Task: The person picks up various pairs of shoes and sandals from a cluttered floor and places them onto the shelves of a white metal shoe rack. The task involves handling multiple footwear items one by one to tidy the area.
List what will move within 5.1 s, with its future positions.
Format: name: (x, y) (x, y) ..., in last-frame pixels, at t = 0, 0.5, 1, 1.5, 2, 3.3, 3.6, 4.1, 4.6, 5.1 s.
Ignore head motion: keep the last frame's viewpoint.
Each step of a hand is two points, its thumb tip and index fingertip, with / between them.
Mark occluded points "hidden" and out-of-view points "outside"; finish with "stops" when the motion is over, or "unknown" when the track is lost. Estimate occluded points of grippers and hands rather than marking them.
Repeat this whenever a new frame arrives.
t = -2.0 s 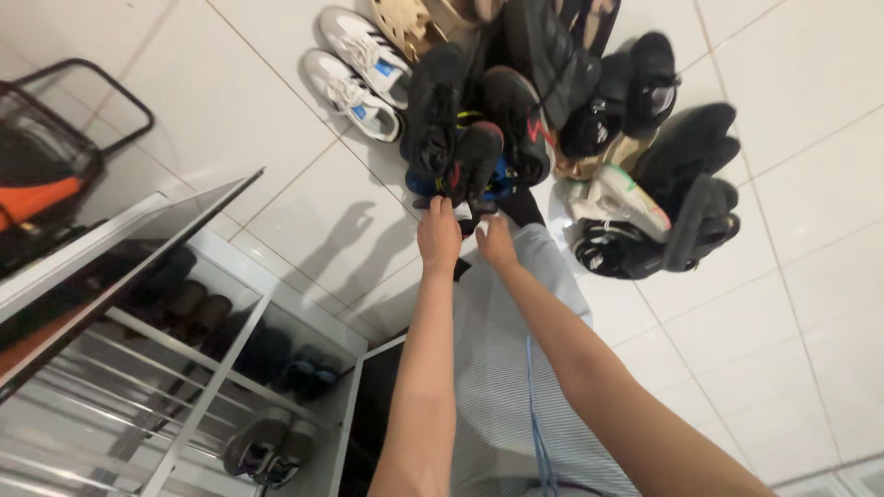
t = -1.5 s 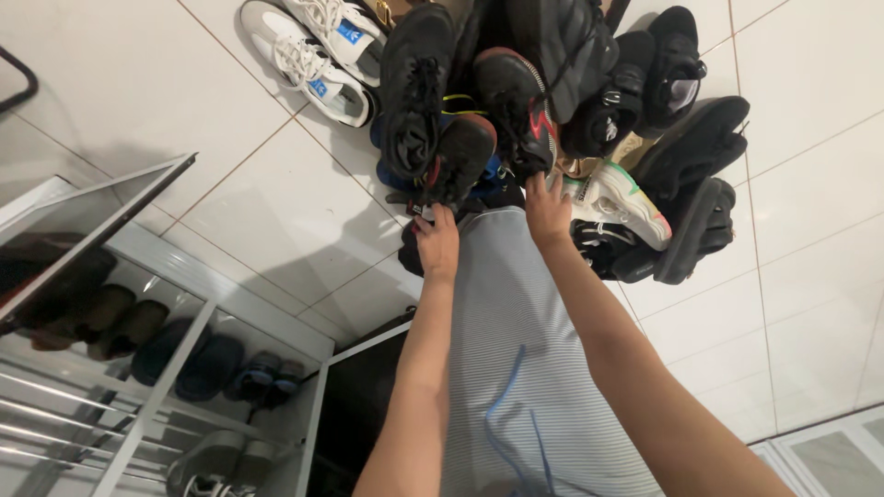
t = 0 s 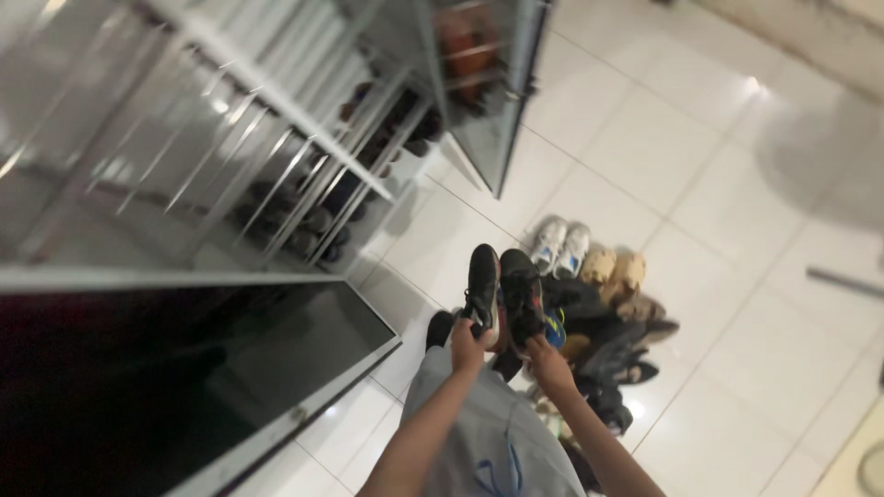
black sneaker with red accents: (482, 287) (374, 259) (327, 222) (320, 201) (326, 204) hidden hidden hidden hidden hidden
black sneaker with red accents: (521, 294) (417, 253) (360, 218) (349, 201) (346, 180) hidden hidden hidden hidden hidden
black lace-up sneaker: (609, 351) (609, 351) (609, 351) (609, 351) (609, 351) (609, 351) (609, 351) (609, 351) (606, 355) (584, 336)
left hand: (492, 328)/(475, 321) (398, 284)/(385, 285) (345, 240)/(334, 241) (334, 213)/(323, 217) (339, 197)/(331, 199) (500, 317)/(501, 305) (531, 331)/(534, 322) (538, 326)/(549, 310) (538, 316)/(543, 308) (552, 329)/(550, 316)
right hand: (533, 358)/(526, 344) (439, 281)/(434, 279) (377, 243)/(373, 240) (357, 218)/(352, 211) (349, 209)/(347, 204) (533, 352)/(530, 352) (572, 394)/(570, 393) (584, 392)/(600, 394) (580, 374)/(597, 377) (569, 360)/(583, 361)

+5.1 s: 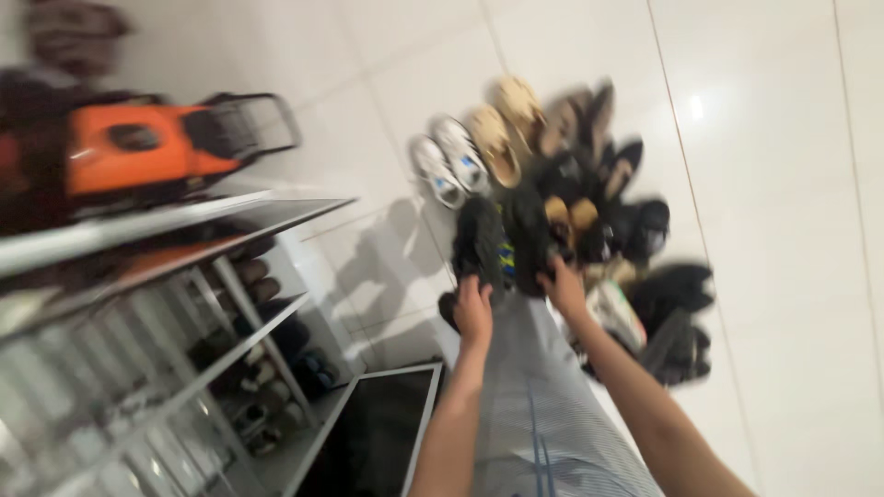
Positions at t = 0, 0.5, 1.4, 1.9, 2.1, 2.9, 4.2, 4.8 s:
black lace-up sneaker: (478, 242) (366, 367) (221, 348) (189, 334) (185, 324) (192, 313) (184, 324) (184, 324)
black lace-up sneaker: (528, 237) (405, 340) (241, 297) (190, 292) (183, 287) (173, 285) (194, 295) (194, 295)
left hand: (488, 286)/(476, 277) (417, 396)/(396, 393) (256, 349)/(242, 350) (222, 328)/(213, 331) (217, 324)/(209, 327) (225, 301)/(227, 300) (442, 377)/(432, 362) (501, 378)/(493, 362)
right hand: (537, 275)/(549, 259) (446, 365)/(431, 346) (274, 302)/(265, 301) (234, 297)/(222, 301) (223, 300)/(211, 303) (212, 302)/(207, 293) (626, 396)/(624, 388) (612, 431)/(607, 421)

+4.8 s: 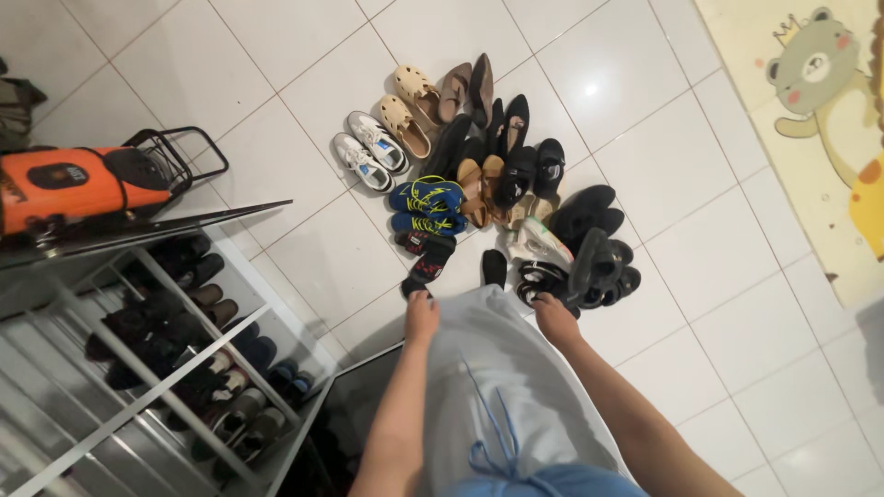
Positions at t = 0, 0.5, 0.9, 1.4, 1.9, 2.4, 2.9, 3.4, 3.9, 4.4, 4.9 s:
blue sports shoe with yellow laces: (424, 224) (424, 224) (424, 224) (419, 229) (423, 279) (347, 350) (263, 348) (171, 324) (133, 312) (111, 314) (98, 322)
blue sports shoe with yellow laces: (427, 196) (427, 196) (427, 196) (423, 197) (412, 234) (335, 294) (256, 286) (183, 283) (136, 276) (135, 262) (119, 269)
left hand: (437, 297)/(428, 287) (470, 242)/(458, 238) (472, 238)/(456, 225) (461, 233)/(449, 230) (446, 302)/(424, 292) (388, 382)/(360, 382) (308, 369)/(291, 379) (205, 344)/(198, 350) (165, 326)/(159, 332) (129, 315)/(123, 326) (116, 314)/(114, 323)
right hand: (537, 309)/(532, 305) (483, 238)/(480, 230) (455, 218)/(447, 207) (444, 216)/(441, 213) (442, 256)/(435, 247) (373, 320)/(360, 303) (282, 310)/(271, 293) (195, 308)/(184, 294) (150, 295)/(139, 285) (140, 277)/(128, 270) (131, 286)/(119, 280)

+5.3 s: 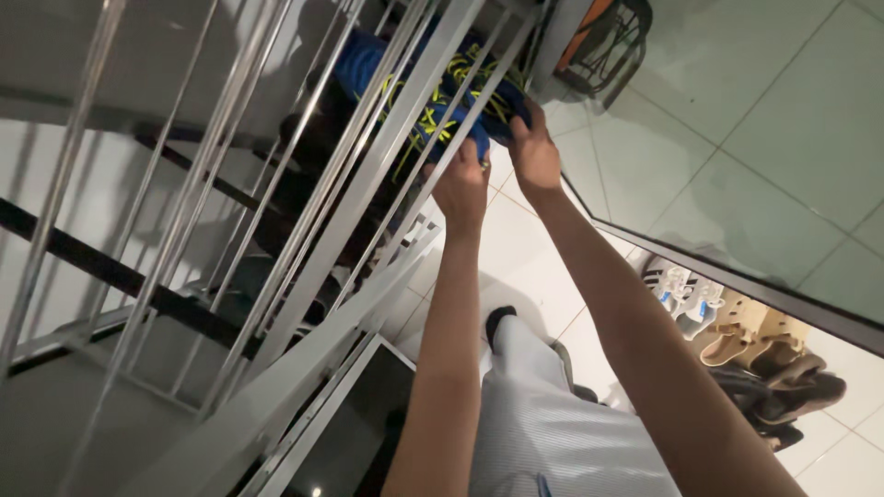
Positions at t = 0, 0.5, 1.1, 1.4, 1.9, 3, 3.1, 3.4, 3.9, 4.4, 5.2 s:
blue sports shoe with yellow laces: (412, 99) (403, 95) (402, 85) stops
blue sports shoe with yellow laces: (486, 86) (460, 63) (456, 58) (465, 58) (463, 75) (433, 50) stops
left hand: (486, 149)/(467, 140) (488, 155)/(475, 137) (491, 119)/(482, 105) (441, 177)/(406, 153) (419, 172)/(411, 163) (624, 496)/(605, 459) outside/(598, 480) outside/(615, 486) outside (646, 468)/(641, 446) (657, 455)/(644, 449)
right hand: (508, 138)/(514, 121) (483, 108)/(477, 82) (479, 97)/(458, 64) (458, 171)/(458, 125) (453, 132)/(452, 114) outside outside outside outside outside outside/(714, 494)

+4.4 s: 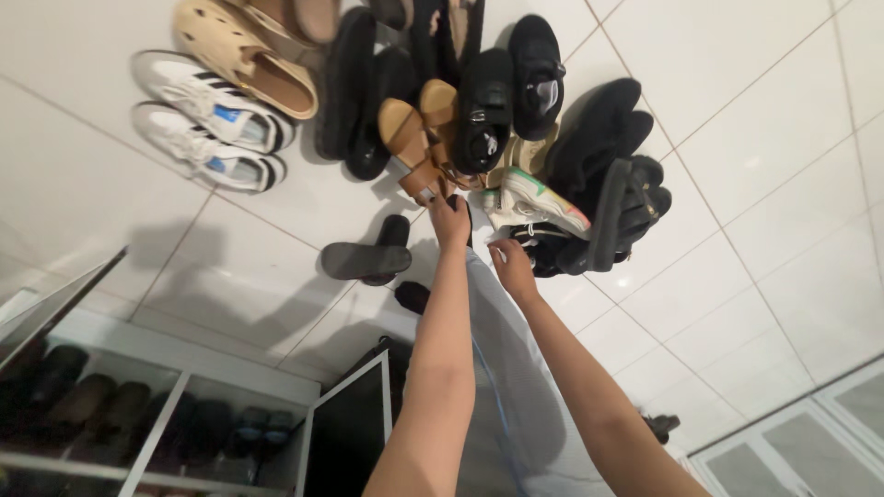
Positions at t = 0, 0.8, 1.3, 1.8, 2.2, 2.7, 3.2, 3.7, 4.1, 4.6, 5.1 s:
pair of tan strap sandals: (425, 141) (419, 169) (315, 181) (279, 174) (253, 186) (257, 212) (205, 400) outside outside outside outside
pair of taupe pointed flats: (345, 14) (345, 14) (345, 14) (345, 14) (346, 9) (353, 9) (216, 122) outside outside outside outside
black velcro-strap shoe: (483, 110) (483, 108) (438, 134) stops
left hand: (461, 196)/(440, 187) (432, 196)/(429, 202) (341, 218)/(342, 231) (306, 205)/(317, 213) (285, 220)/(300, 235) (291, 243)/(305, 255) (246, 426)/(263, 413) outside outside outside outside
right hand: (491, 248)/(491, 243) (471, 161)/(471, 157) outside outside outside outside (367, 98)/(365, 51) outside outside outside outside

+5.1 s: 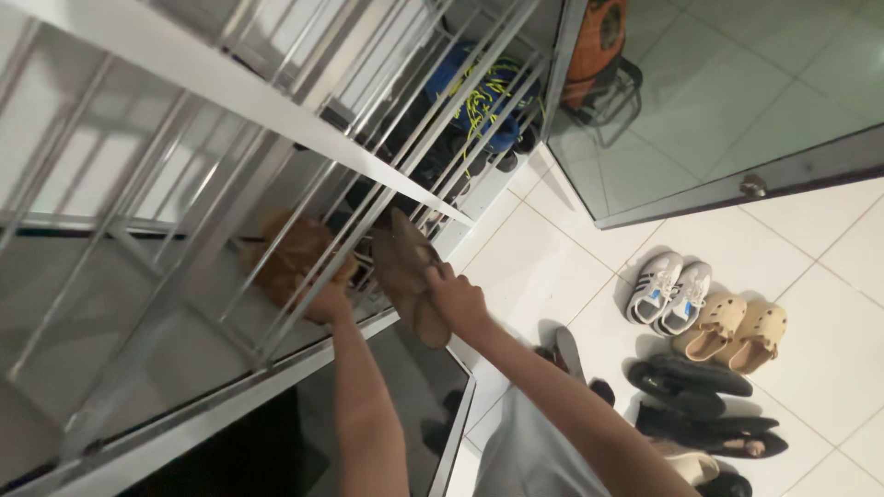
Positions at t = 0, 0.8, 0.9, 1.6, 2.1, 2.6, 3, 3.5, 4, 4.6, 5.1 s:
pair of taupe pointed flats: (412, 276) (375, 233) (371, 230) (372, 180) (369, 193) (385, 212) (385, 212) hidden hidden hidden hidden
black slip-on shoe: (691, 376) (691, 376) (691, 376) (691, 376) (691, 376) (691, 376) (691, 376) (691, 376) (691, 376) (666, 354) (707, 378)
black slip-on shoe: (687, 400) (687, 400) (687, 400) (687, 400) (687, 400) (687, 400) (687, 400) (687, 400) (687, 400) (691, 398) (735, 435)
left hand: (329, 272)/(311, 280) (374, 263)/(354, 259) (385, 259)/(353, 248) (363, 243)/(354, 235) (377, 248)/(354, 247) (435, 298)/(419, 290) (535, 376)/(523, 345) (659, 457)/(658, 443) (678, 401)/(669, 396) (667, 363)/(650, 360) (680, 381)/(675, 377)
right hand: (437, 288)/(434, 273) (390, 233)/(387, 209) (388, 231)/(384, 210) (366, 213)/(365, 191) (363, 221)/(367, 202) (491, 362)/(495, 346) (599, 452)/(603, 432) outside (667, 434)/(664, 429) (659, 388)/(652, 373) (700, 447)/(693, 437)

